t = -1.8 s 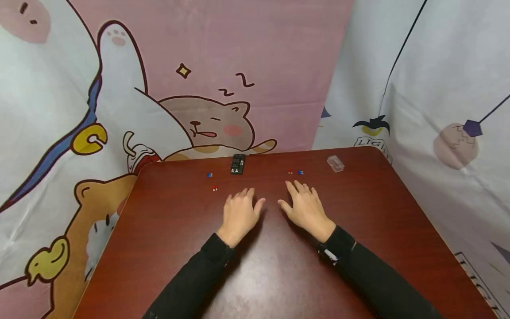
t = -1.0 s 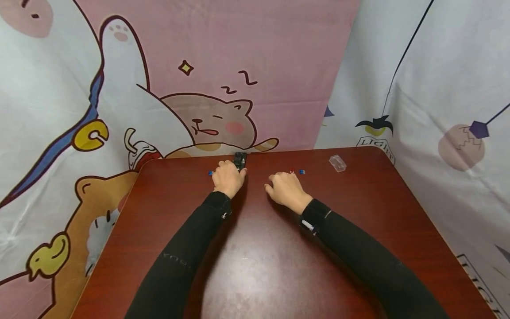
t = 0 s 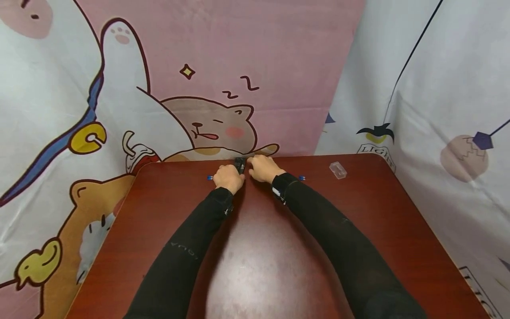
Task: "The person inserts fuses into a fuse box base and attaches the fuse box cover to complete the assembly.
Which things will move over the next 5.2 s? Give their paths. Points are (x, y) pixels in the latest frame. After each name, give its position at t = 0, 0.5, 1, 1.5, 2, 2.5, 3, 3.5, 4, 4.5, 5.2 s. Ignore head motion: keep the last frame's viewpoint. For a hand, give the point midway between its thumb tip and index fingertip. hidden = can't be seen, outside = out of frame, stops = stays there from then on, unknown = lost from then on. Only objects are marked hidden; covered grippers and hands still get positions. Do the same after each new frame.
black fuse box base: (240, 166) (242, 168) (244, 171) (256, 178) (271, 203) (272, 206) stops
left hand: (235, 175) (235, 178) (234, 178) (245, 184) (260, 206) stops
right hand: (247, 166) (244, 164) (247, 168) (263, 179) (278, 206) (278, 210) (278, 211) (284, 196) (294, 175) stops

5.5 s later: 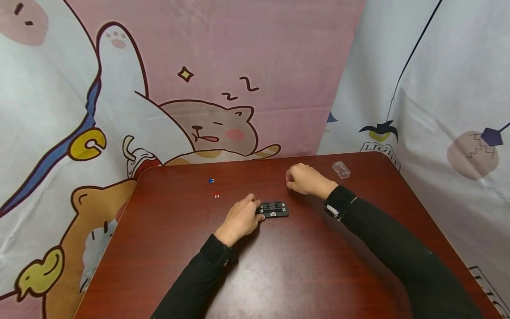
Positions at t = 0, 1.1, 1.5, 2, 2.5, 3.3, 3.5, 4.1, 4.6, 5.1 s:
red blade fuse: (288, 181) (277, 200) (277, 201) stops
right hand: (287, 185) (275, 204) (275, 203) (276, 204) (276, 205) (287, 189) (293, 181) (304, 175) stops

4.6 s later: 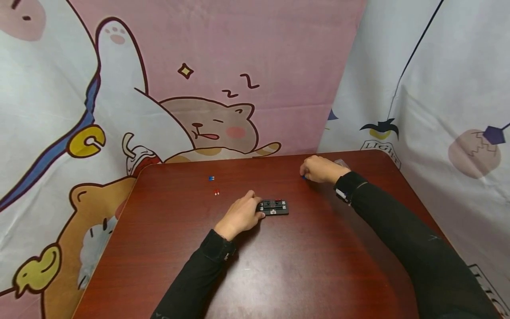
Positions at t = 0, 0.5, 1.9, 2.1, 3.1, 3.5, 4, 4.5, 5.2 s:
blue blade fuse: (304, 176) (304, 176) (300, 178) (296, 180) (278, 200) stops
right hand: (304, 177) (303, 176) (301, 177) (298, 181) (281, 202) (279, 205) stops

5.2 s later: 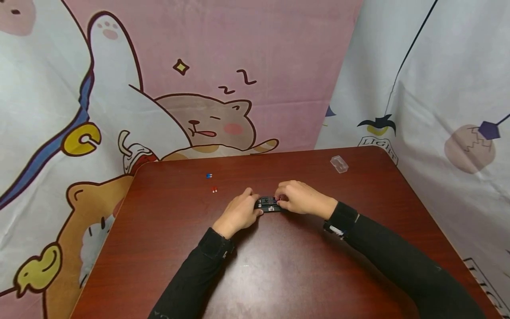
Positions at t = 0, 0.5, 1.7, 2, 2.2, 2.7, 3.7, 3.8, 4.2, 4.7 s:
left hand: (261, 207) (261, 206) (261, 207) (261, 207) (261, 207) (261, 208) (212, 188) stops

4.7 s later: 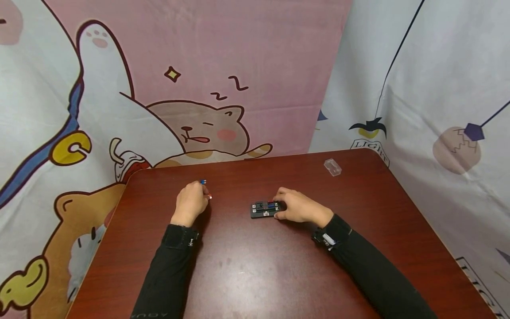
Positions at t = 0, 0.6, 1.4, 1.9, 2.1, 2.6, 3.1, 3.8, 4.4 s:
red blade fuse: (210, 196) (214, 193) (255, 198) (258, 200) stops
left hand: (205, 197) (211, 194) (253, 199) (258, 201) stops

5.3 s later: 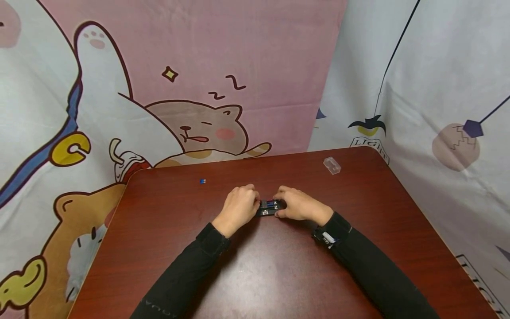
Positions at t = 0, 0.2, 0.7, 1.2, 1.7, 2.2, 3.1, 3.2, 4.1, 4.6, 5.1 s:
left hand: (258, 202) (258, 203) (258, 202) (258, 202) (258, 202) (257, 203) (252, 199) (246, 196) (197, 184) (195, 181) (197, 180)

